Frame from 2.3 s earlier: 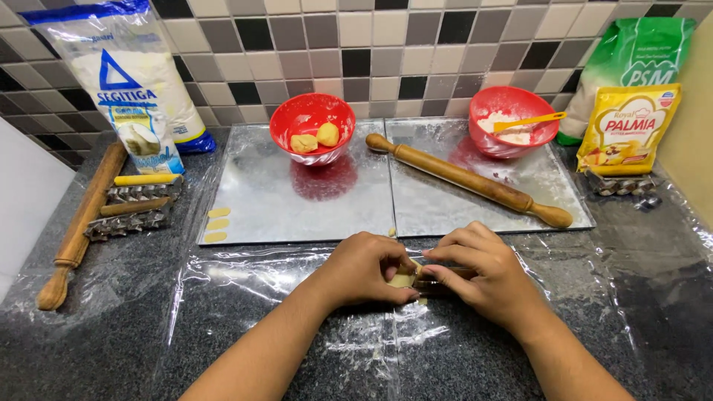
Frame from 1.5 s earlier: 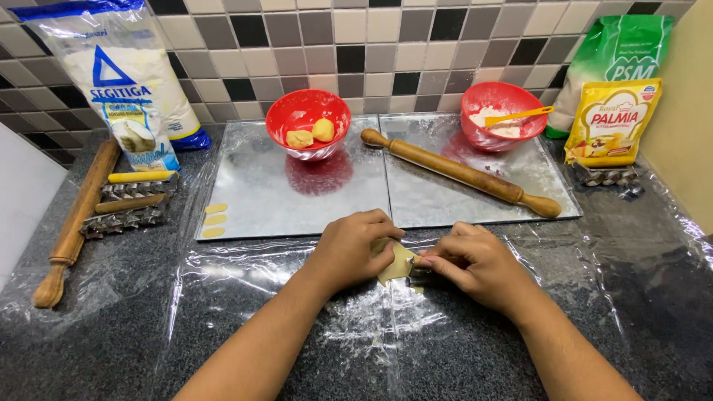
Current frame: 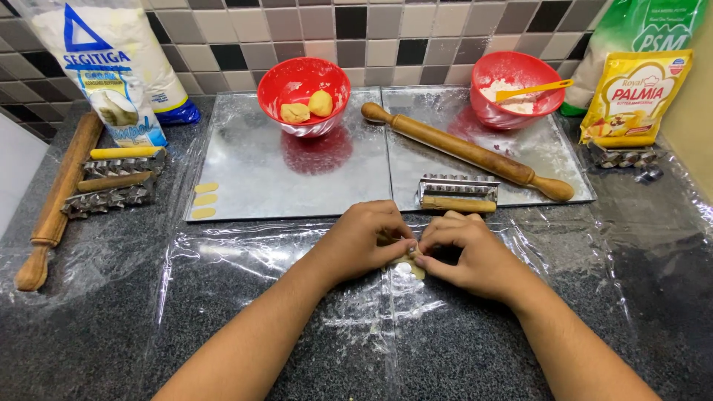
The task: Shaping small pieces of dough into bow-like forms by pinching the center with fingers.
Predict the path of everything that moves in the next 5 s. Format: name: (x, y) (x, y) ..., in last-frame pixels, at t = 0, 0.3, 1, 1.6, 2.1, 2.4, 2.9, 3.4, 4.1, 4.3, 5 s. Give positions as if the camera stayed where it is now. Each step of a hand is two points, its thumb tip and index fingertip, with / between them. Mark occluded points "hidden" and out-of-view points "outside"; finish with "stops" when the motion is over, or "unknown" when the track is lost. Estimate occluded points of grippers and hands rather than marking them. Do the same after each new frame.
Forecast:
flat sheet of dough: (399, 254) (395, 243) (394, 243) (399, 245) (392, 239) (396, 237) (393, 238) (395, 239) (401, 242) (399, 251) (392, 244)
small oval dough piece: (417, 270) (420, 264) (423, 247) (432, 233) (424, 238) (428, 232) (425, 227) (423, 233) (434, 219) (427, 231) (418, 221)
left hand: (411, 245)/(411, 241) (411, 242)/(418, 229) (413, 253)/(413, 250) (418, 261)/(423, 244) (415, 244)/(418, 237) (423, 250)/(423, 236) (419, 242)/(417, 240) (423, 245)/(421, 240) (419, 260)/(422, 253) (425, 247)/(421, 221) (407, 222)/(402, 194)
right hand: (418, 264)/(417, 260) (421, 263)/(418, 251) (425, 249)/(420, 244) (438, 229)/(434, 223) (423, 236)/(424, 227) (428, 229)/(429, 221) (427, 230)/(429, 212) (427, 234)/(428, 216) (439, 220)/(438, 209) (434, 234)/(431, 217) (426, 225)/(434, 206)

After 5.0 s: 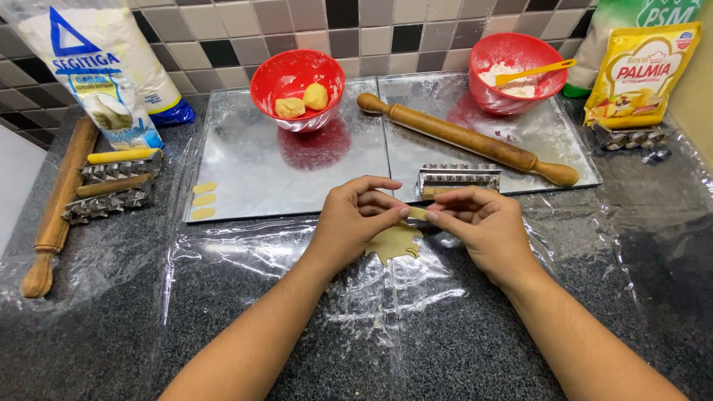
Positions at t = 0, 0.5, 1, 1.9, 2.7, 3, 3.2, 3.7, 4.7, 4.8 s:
small oval dough piece: (418, 213) (311, 168) (235, 170) (212, 173) stops
left hand: (406, 215)/(400, 186) (294, 167)/(289, 133) (219, 169)/(212, 146) (195, 170)/(186, 155) (343, 179)/(338, 173) (394, 211)/(397, 204) (398, 208)/(401, 203) (391, 202)/(394, 198) (406, 218)/(408, 188) (412, 225)/(413, 195)
right hand: (426, 217)/(434, 197) (426, 216)/(432, 197) (422, 223)/(427, 207) (423, 223)/(426, 209) (425, 226)/(425, 220) (422, 227)/(418, 223) (413, 242)/(410, 230) (428, 253)/(431, 253) (426, 228)/(428, 200) (427, 221)/(430, 200)

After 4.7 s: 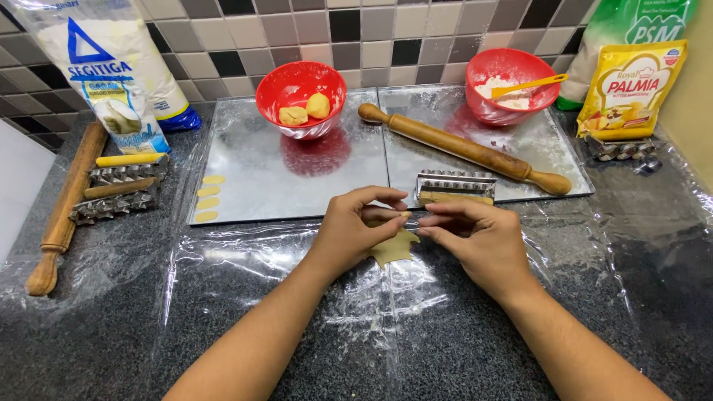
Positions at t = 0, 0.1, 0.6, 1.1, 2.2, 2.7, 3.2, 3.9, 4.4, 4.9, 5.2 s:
flat sheet of dough: (393, 247) (393, 247) (393, 247) (393, 247) (393, 247) (393, 247) (384, 244) (410, 224) (401, 256) (399, 243) (401, 250)
left hand: (403, 224)/(405, 195) (410, 231)/(410, 202) (415, 236)/(413, 200) (419, 232)/(414, 190) (397, 210)/(393, 201) (385, 206)/(389, 181) (382, 196)/(388, 180) (402, 223)/(404, 191) (401, 249)/(412, 221) (394, 229)/(399, 204) (398, 241)/(415, 225)
right hand: (423, 234)/(425, 206) (424, 227)/(427, 206) (412, 237)/(411, 214) (413, 226)/(414, 227) (413, 234)/(410, 201) (407, 236)/(405, 196) (407, 235)/(407, 190) (434, 217)/(442, 184) (414, 247)/(411, 234) (426, 210)/(427, 198) (442, 207)/(441, 188)

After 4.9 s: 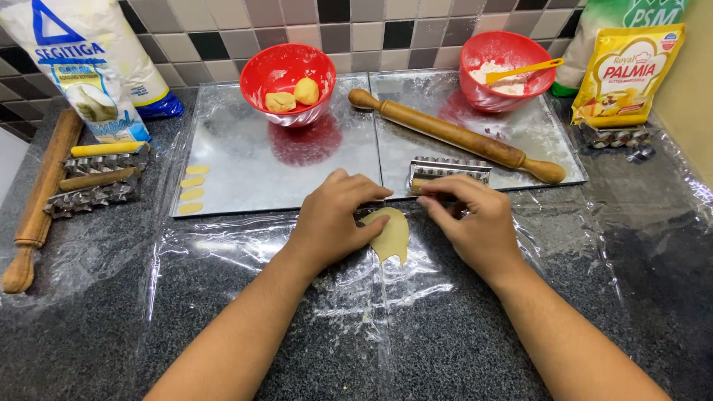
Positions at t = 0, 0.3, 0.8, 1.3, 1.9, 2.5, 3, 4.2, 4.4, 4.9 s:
metal cookie cutter with wooden handle: (449, 174) (443, 179) (437, 223) (434, 237) (430, 240) (430, 241) (432, 241) (430, 179) stops
left hand: (385, 218)/(389, 193) (389, 231)/(406, 215) (396, 231)/(400, 191) (400, 246)/(412, 229) (399, 248)/(408, 231) (389, 209)/(392, 208) (382, 217)/(394, 207) (399, 218)/(408, 193) (397, 213)/(407, 189) (397, 211)/(399, 193)
right hand: (417, 199)/(418, 186) (433, 196)/(432, 177) (427, 223)/(422, 210) (415, 240)/(409, 226) (410, 235)/(409, 224) (413, 237)/(418, 238) (413, 236)/(415, 234) (429, 187)/(430, 177) (413, 221)/(412, 207) (405, 239)/(404, 234)

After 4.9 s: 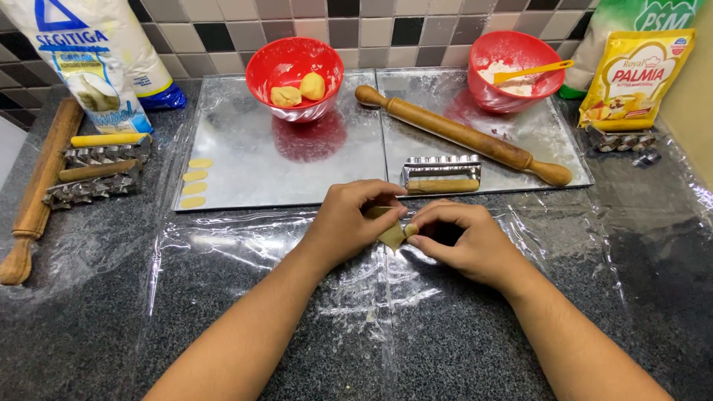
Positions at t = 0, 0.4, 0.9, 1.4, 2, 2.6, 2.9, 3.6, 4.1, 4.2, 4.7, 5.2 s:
small oval dough piece: (411, 231) (420, 227) (419, 227) (426, 211) (422, 214) (426, 211) (421, 213) (422, 215) (418, 213) (417, 213) (418, 215) (431, 207)
left hand: (403, 210)/(406, 192) (409, 237)/(409, 231) (412, 242)/(411, 233) (408, 245)/(405, 240) (417, 237)/(415, 227) (410, 224)/(409, 218) (410, 229)/(412, 223) (410, 224)/(412, 217) (414, 234)/(417, 221) (415, 237)/(417, 222) (410, 226)/(415, 220) (408, 217)/(413, 215)
right hand: (411, 238)/(410, 233) (423, 228)/(420, 207) (419, 230)/(417, 222) (429, 216)/(425, 212) (426, 216)/(422, 208) (429, 213)/(425, 205) (424, 218)/(421, 209) (424, 217)/(421, 211) (418, 218)/(417, 210) (415, 218)/(416, 210) (418, 218)/(416, 210) (436, 205)/(432, 202)

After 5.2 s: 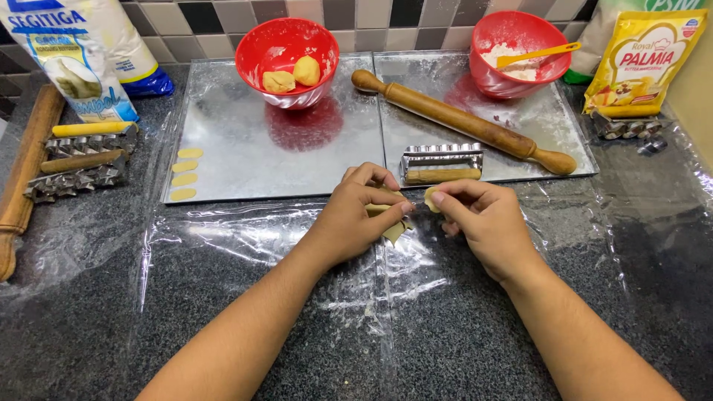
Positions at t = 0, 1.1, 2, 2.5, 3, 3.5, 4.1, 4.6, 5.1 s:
small oval dough piece: (431, 198) (431, 199) (430, 198) (432, 198) (430, 197) (403, 222) (403, 206) (393, 205) (394, 203)
left hand: (407, 209)/(413, 206) (412, 242)/(413, 236) (255, 79)/(209, 53) (374, 175)/(378, 151) (374, 177)/(387, 152) (399, 226)/(393, 194) (392, 208)/(389, 184) (385, 208)/(378, 183) (383, 205)/(376, 181)
right hand: (437, 196)/(432, 192) (433, 197)/(430, 193) (430, 197)/(428, 194) (432, 195)/(430, 191) (432, 196)/(429, 192) (407, 227)/(400, 200) (413, 206)/(417, 188) (402, 204)/(407, 194) (404, 203)/(408, 193)

